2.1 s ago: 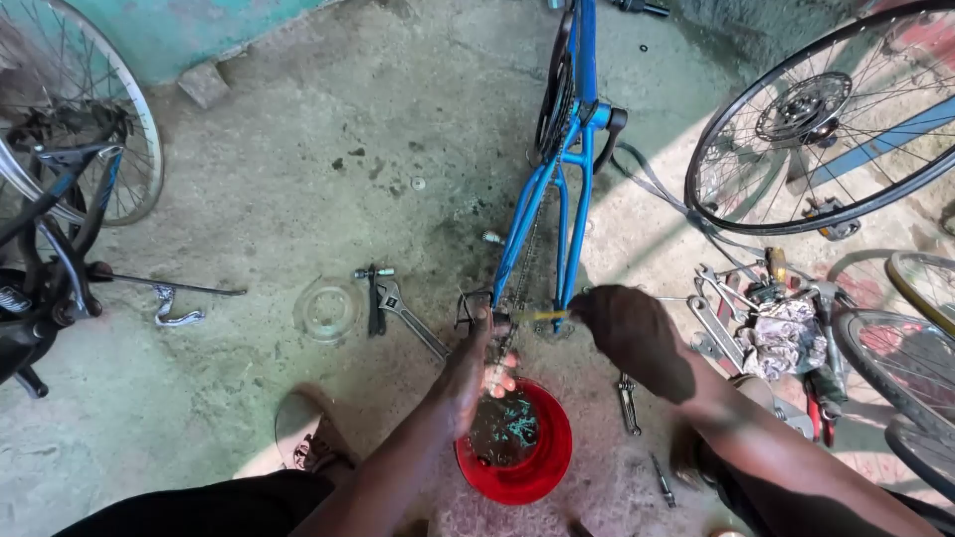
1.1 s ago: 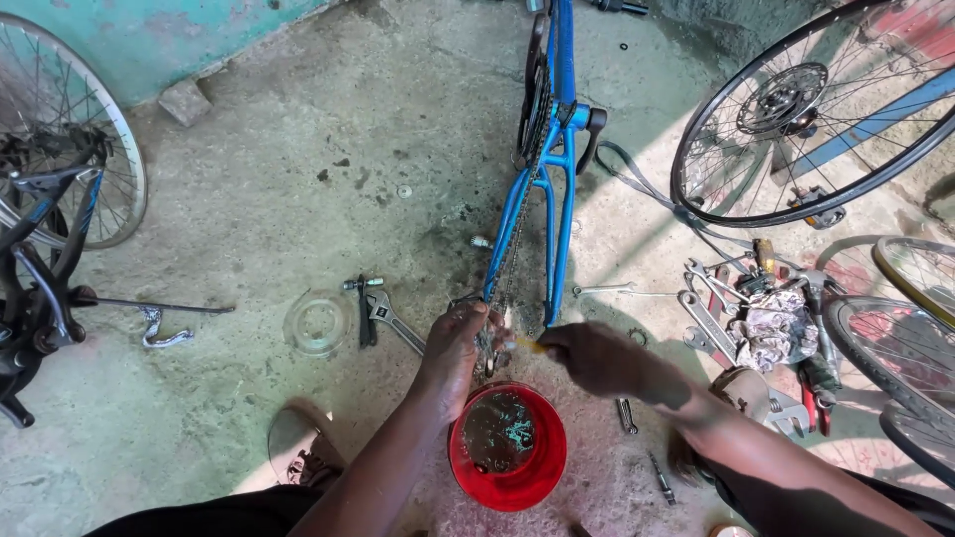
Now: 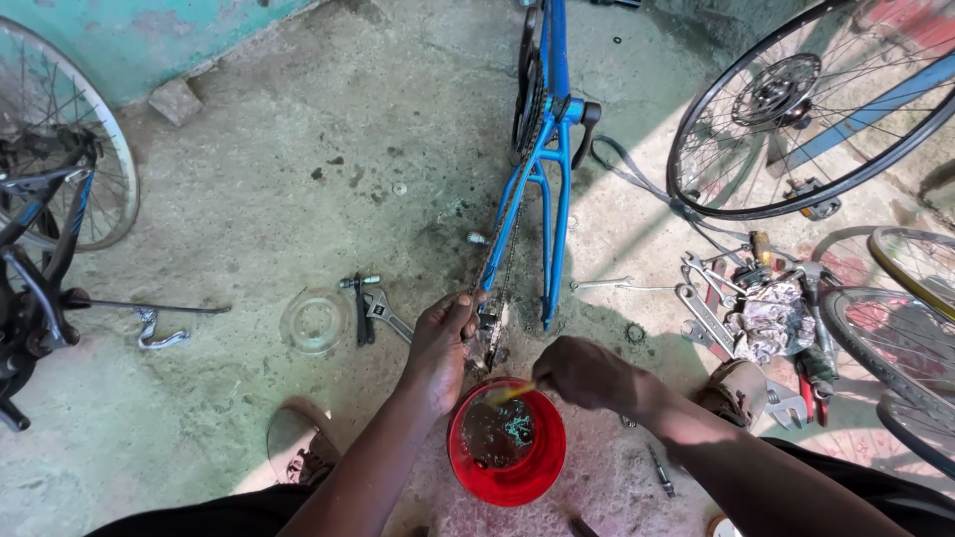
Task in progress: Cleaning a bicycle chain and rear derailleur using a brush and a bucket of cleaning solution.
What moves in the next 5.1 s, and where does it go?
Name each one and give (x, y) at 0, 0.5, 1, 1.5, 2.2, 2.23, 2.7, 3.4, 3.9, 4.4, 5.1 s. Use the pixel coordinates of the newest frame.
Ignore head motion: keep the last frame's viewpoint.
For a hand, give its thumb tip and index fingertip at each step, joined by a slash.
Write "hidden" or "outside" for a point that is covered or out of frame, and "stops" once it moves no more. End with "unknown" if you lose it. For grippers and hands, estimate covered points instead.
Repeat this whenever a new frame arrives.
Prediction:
yellow toothbrush: (513, 392) (507, 390) (528, 436) (522, 414) (513, 376) (503, 377) (509, 347) (512, 332) (503, 344) (500, 390) (498, 359)
bicycle chain: (500, 243) (510, 245) (506, 259) (506, 265) (501, 266) stops
left hand: (466, 296)/(487, 294) (484, 297)/(504, 298) (484, 370)/(491, 363) (474, 353)/(492, 347) (479, 330)/(496, 337) (477, 330)/(494, 339) (457, 325)/(489, 345) (464, 307)/(481, 319) (452, 309)/(483, 329) (451, 301)/(480, 320) (451, 301)/(480, 318)
right hand: (539, 366)/(540, 370) (531, 379)/(543, 395) (552, 426)/(544, 423) (486, 426)/(490, 430) (539, 363)/(548, 358) (534, 362)/(543, 362) (539, 332)/(541, 341) (530, 326)/(550, 318) (523, 332)/(541, 327) (520, 348)/(530, 340) (520, 348)/(536, 328)

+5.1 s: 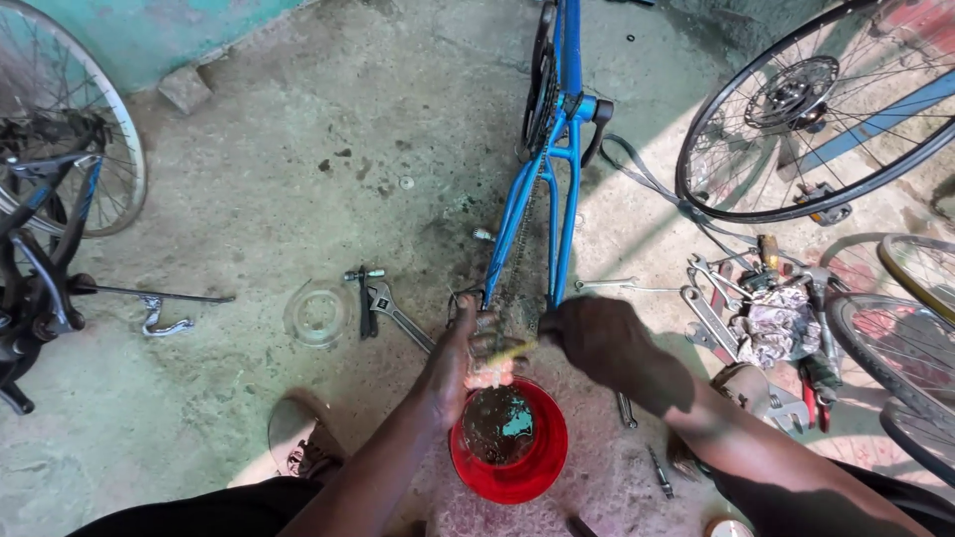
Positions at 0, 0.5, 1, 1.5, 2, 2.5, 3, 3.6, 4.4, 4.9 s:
yellow toothbrush: (512, 352) (521, 334) (500, 329) (504, 364) (489, 377) (512, 352) (497, 343) (529, 359) (534, 412) hidden
bicycle chain: (513, 257) (516, 240) (511, 236) (513, 234) (515, 232) (515, 238) (512, 238) (533, 238) (523, 258) (517, 260)
left hand: (469, 292)/(495, 310) (489, 306)/(498, 315) (479, 300)/(492, 302) (480, 304)/(492, 305) (481, 297)/(495, 297) (487, 302)/(499, 304) (477, 297)/(491, 302) (526, 283)/(542, 285) (497, 343)/(506, 359) (484, 349)/(496, 346)
right hand: (535, 341)/(551, 322) (542, 337)/(534, 341) (529, 350)/(500, 338) (532, 372)/(517, 373) (515, 383)/(508, 386) (536, 347)/(540, 352) (518, 332)/(521, 339) (555, 344)/(565, 358) (543, 407)/(545, 402) (511, 442)/(505, 429)

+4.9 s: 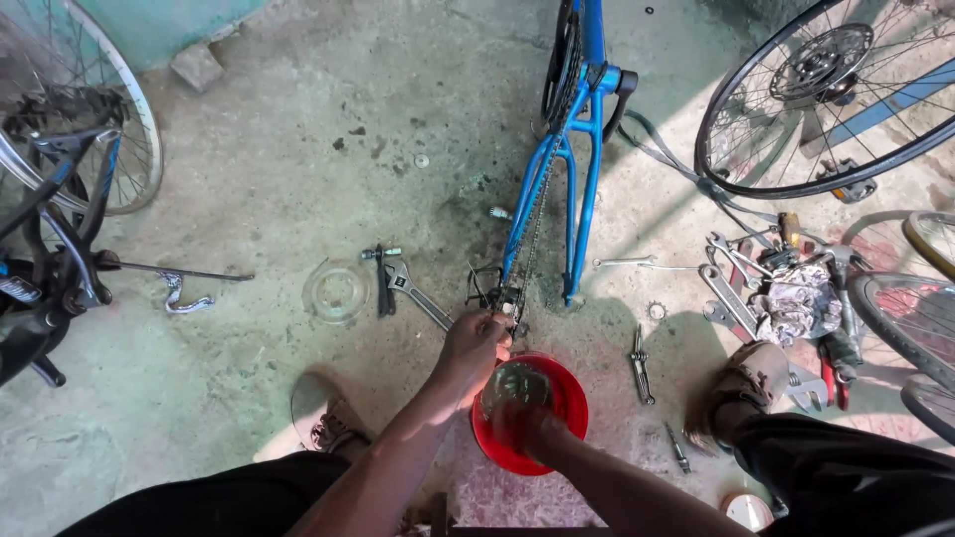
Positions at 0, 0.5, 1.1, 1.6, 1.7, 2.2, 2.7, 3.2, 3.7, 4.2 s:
yellow toothbrush: hidden hidden (532, 342) (534, 310) (542, 300) (540, 301) (538, 306) (557, 269) (581, 247) (519, 284)
bicycle chain: (533, 236) (530, 240) (533, 232) (535, 233) (535, 232) (537, 232) (537, 232) (537, 232) (535, 213) (522, 196)
left hand: (499, 325)/(511, 322) (487, 308)/(505, 333) (488, 287)/(510, 306) (485, 287)/(507, 298) (483, 284)/(515, 305) (486, 286)/(524, 307) (487, 290)/(511, 296) (486, 286)/(529, 312) (476, 258)/(522, 287) (486, 259)/(502, 253)
right hand: (521, 420)/(515, 407) (524, 429)/(502, 415) (570, 315)/(567, 329) (575, 299)/(574, 315) (576, 294)/(575, 307) (572, 293)/(579, 308) (595, 331)/(585, 299) (585, 276)/(592, 292) (611, 251)/(625, 265) (552, 297)/(537, 299)

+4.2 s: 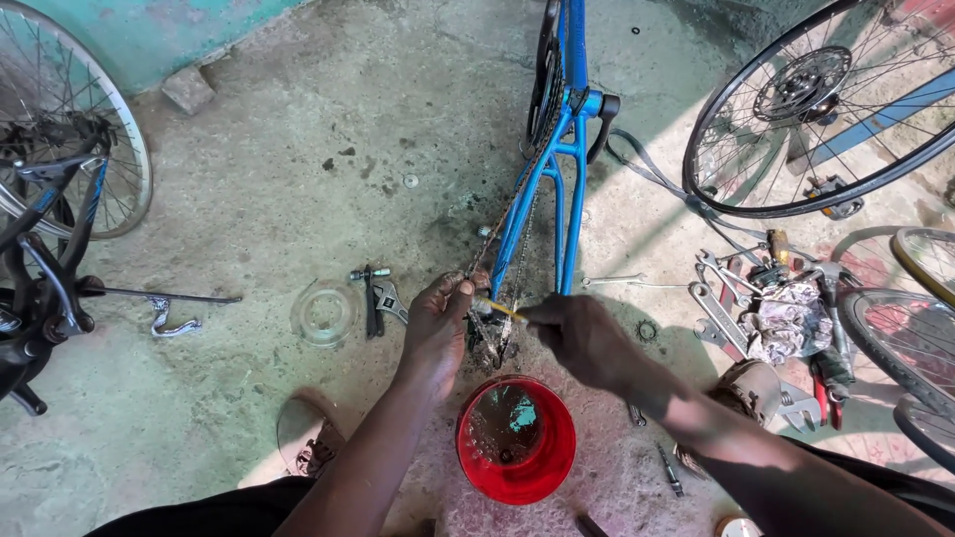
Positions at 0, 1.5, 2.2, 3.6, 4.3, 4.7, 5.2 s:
yellow toothbrush: (504, 310) (500, 370) (511, 375) (536, 309) (531, 407) (537, 390) (546, 367)
bicycle chain: (504, 224) (501, 231) (508, 232) (508, 234) (523, 238) (516, 240) (509, 249)
left hand: (470, 287)/(486, 281) (466, 288)/(483, 288) (468, 294)/(470, 287) (468, 278)/(484, 295) (492, 331)/(502, 330) (491, 316)/(502, 311) (484, 326)/(500, 316)
right hand: (537, 324)/(522, 325) (521, 365)/(519, 379) (524, 384)/(523, 388) (565, 322)/(565, 337) (558, 410)/(540, 392) (466, 428)/(461, 423) (502, 447)/(505, 438)

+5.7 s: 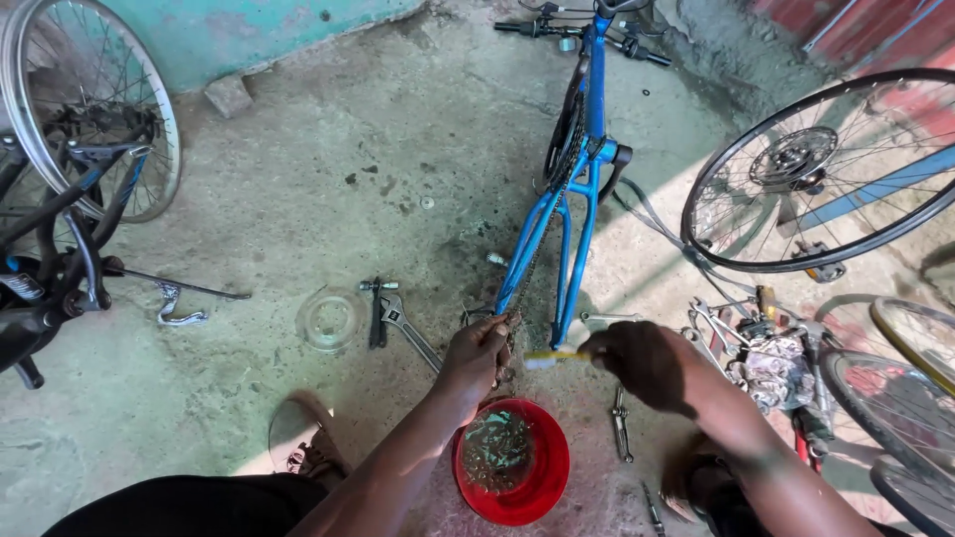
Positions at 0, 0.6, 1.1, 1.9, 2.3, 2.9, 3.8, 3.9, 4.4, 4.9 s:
yellow toothbrush: (555, 357) (539, 294) (511, 353) (522, 348) (508, 362) (529, 328) (509, 365) (521, 356) (499, 402) (510, 372)
bicycle chain: (528, 268) (521, 261) (519, 265) (523, 277) (525, 275) (524, 276) (518, 284) stops
left hand: (500, 328)/(509, 318) (512, 340)/(515, 317) (485, 380)/(510, 360) (492, 384)/(508, 377) (496, 377)/(509, 377) (481, 365)/(503, 364) (464, 337)/(492, 358) (465, 338)/(497, 362) (471, 338)/(502, 368) (471, 332)/(506, 361)
right hand: (591, 359)/(590, 361) (567, 298)/(563, 302) (553, 339)/(557, 337) (553, 350)/(548, 360) (549, 361)/(538, 370) (559, 337)/(554, 336) (539, 360)/(544, 359) (546, 355)/(548, 354) (532, 381)/(533, 383) (544, 358)/(542, 361)

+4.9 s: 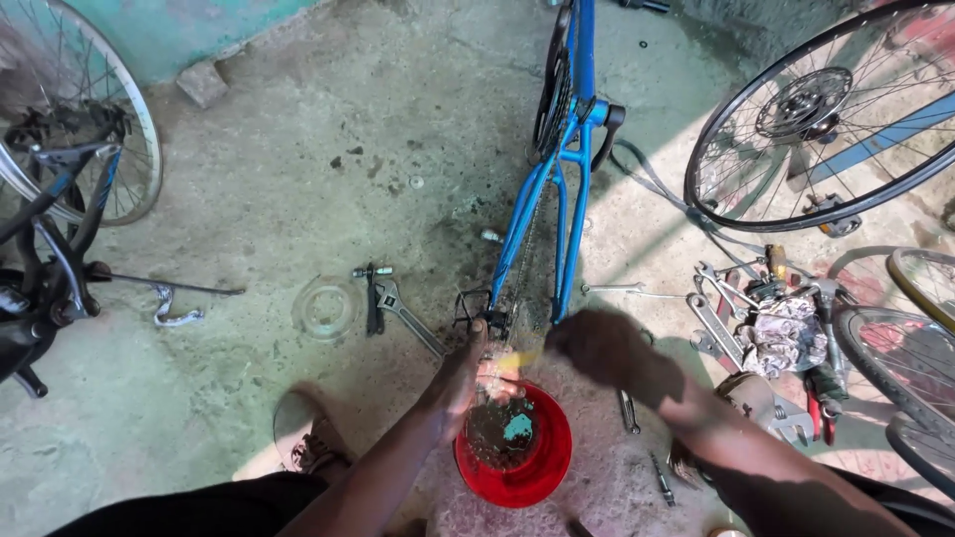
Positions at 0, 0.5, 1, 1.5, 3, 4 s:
yellow toothbrush: (516, 359) (532, 314) (529, 353) (525, 335) (540, 320) (495, 322)
bicycle chain: (522, 265) (525, 261) (530, 266) (527, 262) (518, 243) (508, 243)
left hand: (472, 322)/(512, 348) (474, 320)/(526, 350) (507, 355)/(513, 358) (491, 355)/(509, 359) (478, 307)/(497, 315) (472, 310)/(470, 298)
right hand: (551, 344)/(550, 346) (561, 320)/(560, 327) (573, 343)/(573, 342) (562, 342)/(561, 344) (565, 319)/(573, 327) (522, 363)/(503, 340)

